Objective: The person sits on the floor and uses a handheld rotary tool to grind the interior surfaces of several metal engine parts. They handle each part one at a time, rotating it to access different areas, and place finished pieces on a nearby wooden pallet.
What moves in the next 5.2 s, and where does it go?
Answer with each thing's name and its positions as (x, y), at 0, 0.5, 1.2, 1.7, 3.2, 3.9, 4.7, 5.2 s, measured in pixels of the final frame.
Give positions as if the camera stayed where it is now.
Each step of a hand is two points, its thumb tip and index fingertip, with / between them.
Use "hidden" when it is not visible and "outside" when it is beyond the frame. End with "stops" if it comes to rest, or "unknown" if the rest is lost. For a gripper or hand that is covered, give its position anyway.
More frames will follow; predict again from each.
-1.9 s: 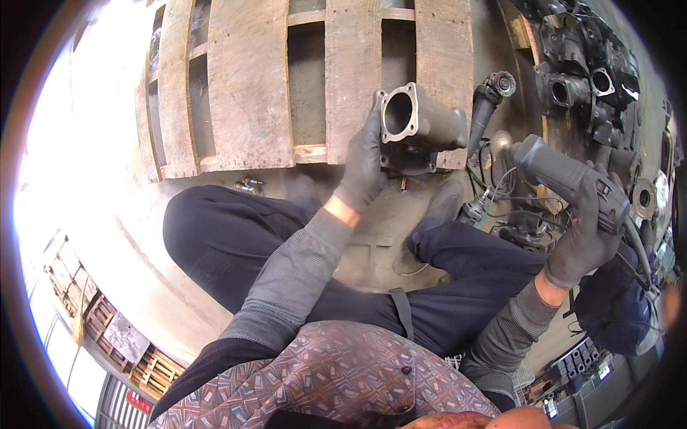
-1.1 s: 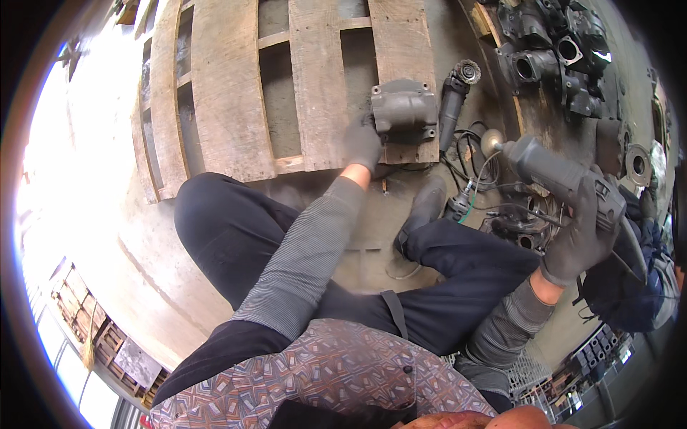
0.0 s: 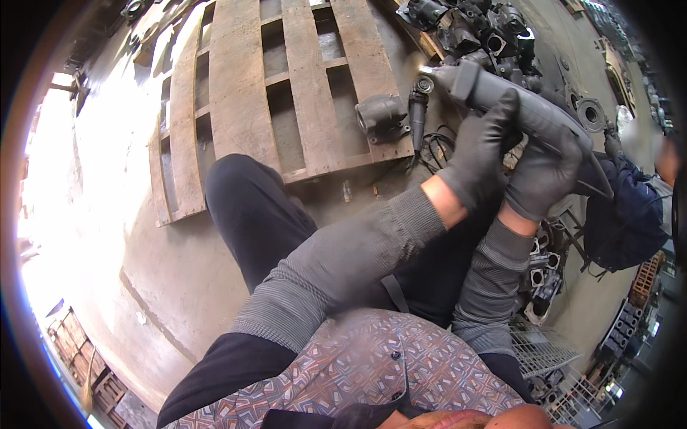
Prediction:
gray die grinder with wire brush: (513, 106) (535, 182) (494, 212) (444, 233) (506, 91) (366, 51) (373, 53) (373, 53)
left hand: (509, 96)/(520, 98) (549, 189)/(537, 172) (511, 225)/(509, 199) (330, 136)/(339, 122) (310, 124)/(314, 113) (341, 97)/(339, 85) (332, 99)/(330, 87) (325, 100)/(326, 92)
right hand: (569, 133)/(562, 106) (560, 229)/(554, 204) (466, 237)/(477, 231) (425, 248)/(437, 246) (487, 118)/(501, 107) (375, 71)/(381, 58) (433, 85)/(438, 76) (432, 235)/(442, 234)

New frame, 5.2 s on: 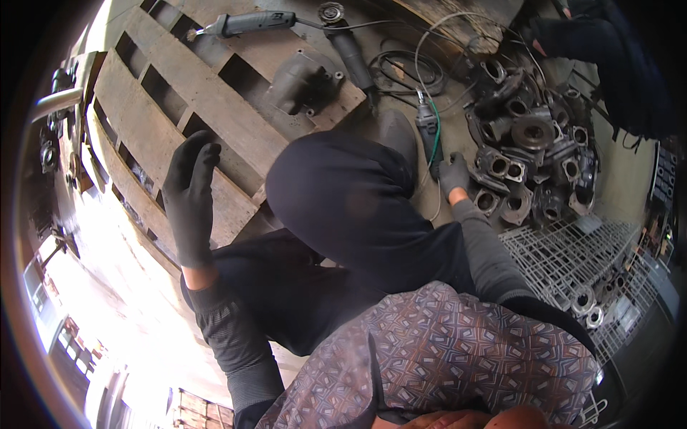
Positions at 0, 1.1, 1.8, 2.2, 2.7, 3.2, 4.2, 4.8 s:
dark die grinder with small bit and white cord: (429, 135) (527, 97) (228, 31) (264, 15) (309, 20) (334, 31) (359, 58) (356, 55)
left hand: (206, 150)/(206, 135) (422, 136)/(405, 84) (180, 66)/(217, 8) (255, 56)/(261, 22) (253, 42)/(283, 8) (287, 52)/(330, 24) (348, 56)/(380, 44) (345, 52)/(377, 45)
right hand: (438, 161)/(449, 154) (512, 145)/(545, 115) (424, 78)/(370, 12) outside outside (352, 23)/outside (367, 44)/(379, 16) (360, 41)/(373, 14)

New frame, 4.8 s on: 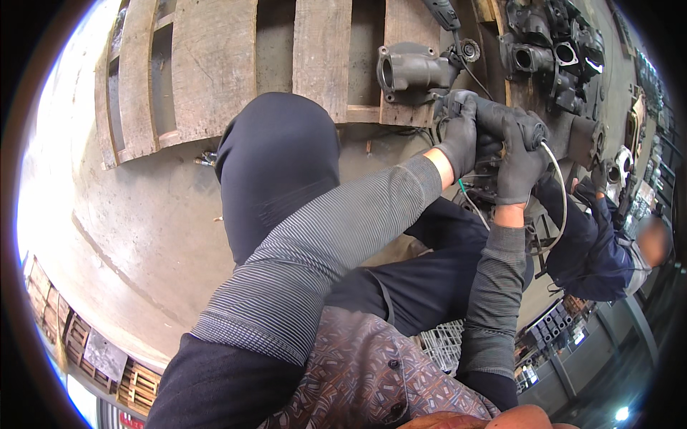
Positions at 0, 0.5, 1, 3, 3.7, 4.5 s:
dark die grinder with small bit and white cord: (489, 117) (488, 113) (486, 116) (529, 115) (500, 59) (484, 48)
left hand: (469, 96)/(483, 111) (465, 94)/(481, 108) (463, 94)/(478, 106) (485, 190)/(470, 180) (422, 206)/(426, 199) (426, 210)/(427, 192)
right hand: (507, 119)/(525, 113) (503, 115)/(517, 110) (501, 120)/(515, 117) (531, 115)/(552, 107) (505, 59)/(520, 49) (485, 45)/(497, 40)

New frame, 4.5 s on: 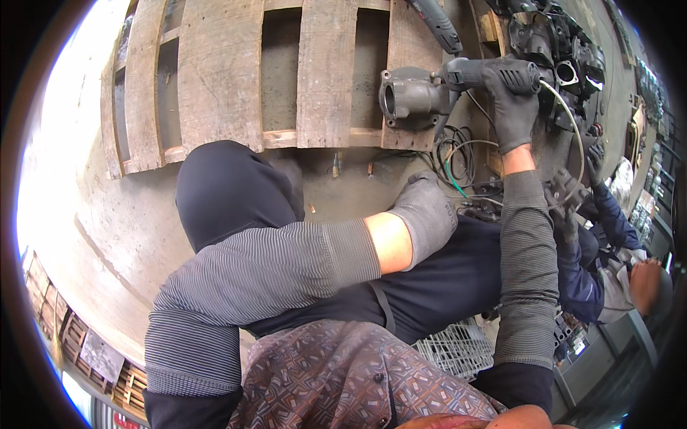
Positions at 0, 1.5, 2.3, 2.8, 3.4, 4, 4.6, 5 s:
dark die grinder with small bit and white cord: (485, 75) (488, 77) (470, 64) (433, 56) (433, 58) (429, 56) (426, 55) (454, 56)
left hand: (423, 236)/(425, 218) (431, 224)/(441, 205) (423, 231)/(426, 220) (431, 229)/(432, 223) (432, 226)/(433, 220) (427, 227)/(433, 219) (429, 226)/(437, 216) (428, 227)/(437, 212)
right hand: (486, 73)/(498, 66) (476, 81)/(493, 74) (470, 66)/(485, 51) (432, 60)/(445, 46) (431, 61)/(441, 45) (428, 65)/(435, 51) (424, 64)/(429, 47) (457, 57)/(466, 36)

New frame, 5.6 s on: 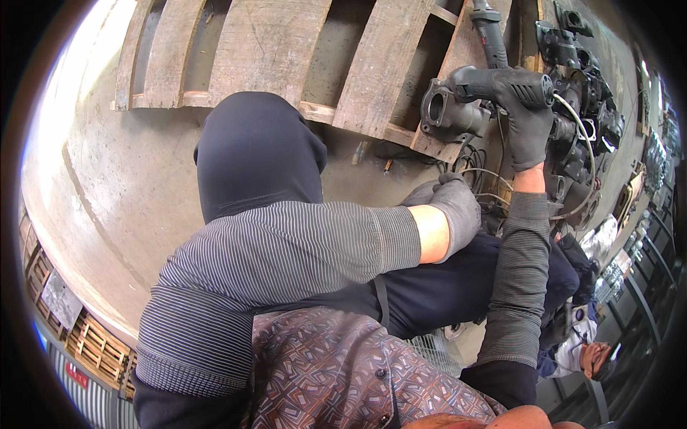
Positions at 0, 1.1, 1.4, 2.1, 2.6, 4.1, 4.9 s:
dark die grinder with small bit and white cord: (498, 86) (549, 145) (493, 182) (477, 168) (471, 164) (468, 166) (528, 112)
left hand: (443, 232)/(452, 219) (425, 243)/(428, 235) (407, 261)/(411, 251) (408, 263)/(416, 251) (415, 258)/(418, 249) (418, 255)/(423, 246) (425, 254)/(427, 245)
right hand: (499, 89)/(509, 74) (562, 162)/(581, 142) (496, 200)/(529, 168) (471, 178)/(504, 158) (462, 176)/(496, 156) (459, 178)/(493, 158) (533, 124)/(551, 105)

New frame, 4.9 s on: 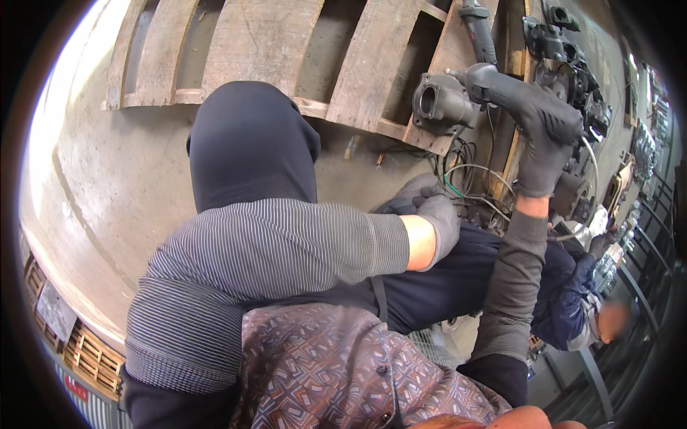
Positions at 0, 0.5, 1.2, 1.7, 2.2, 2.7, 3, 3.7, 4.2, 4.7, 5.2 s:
flanged cast metal engine housing: (443, 104) (443, 104) (443, 104) (443, 104) (443, 104) (444, 109) (440, 107) (441, 107) (442, 103) (439, 105) (471, 128)
dark die grinder with small bit and white cord: (518, 101) (487, 81) (481, 79) (601, 195) (562, 186) (529, 176) (511, 164) (497, 161) (538, 186) (560, 224) (479, 241)
left hand: (423, 243)/(423, 235) (421, 242)/(422, 237) (419, 233)/(423, 220) (437, 189)/(432, 176) (443, 133)/(436, 116) (426, 118)/(439, 86) (424, 118)/(432, 89) (430, 117)/(438, 87) (428, 118)/(436, 85) (434, 118)/(444, 91) (474, 150)/(464, 105)
right hand: (524, 112)/(540, 94) (489, 84)/(499, 72) (486, 87)/(494, 73) (599, 226)/(612, 214) (570, 203)/(574, 193) (530, 183)/(540, 172) (510, 170)/(524, 155) (488, 168)/(510, 152) (538, 195)/(555, 184) (560, 248)/(566, 237) (484, 261)/(483, 249)

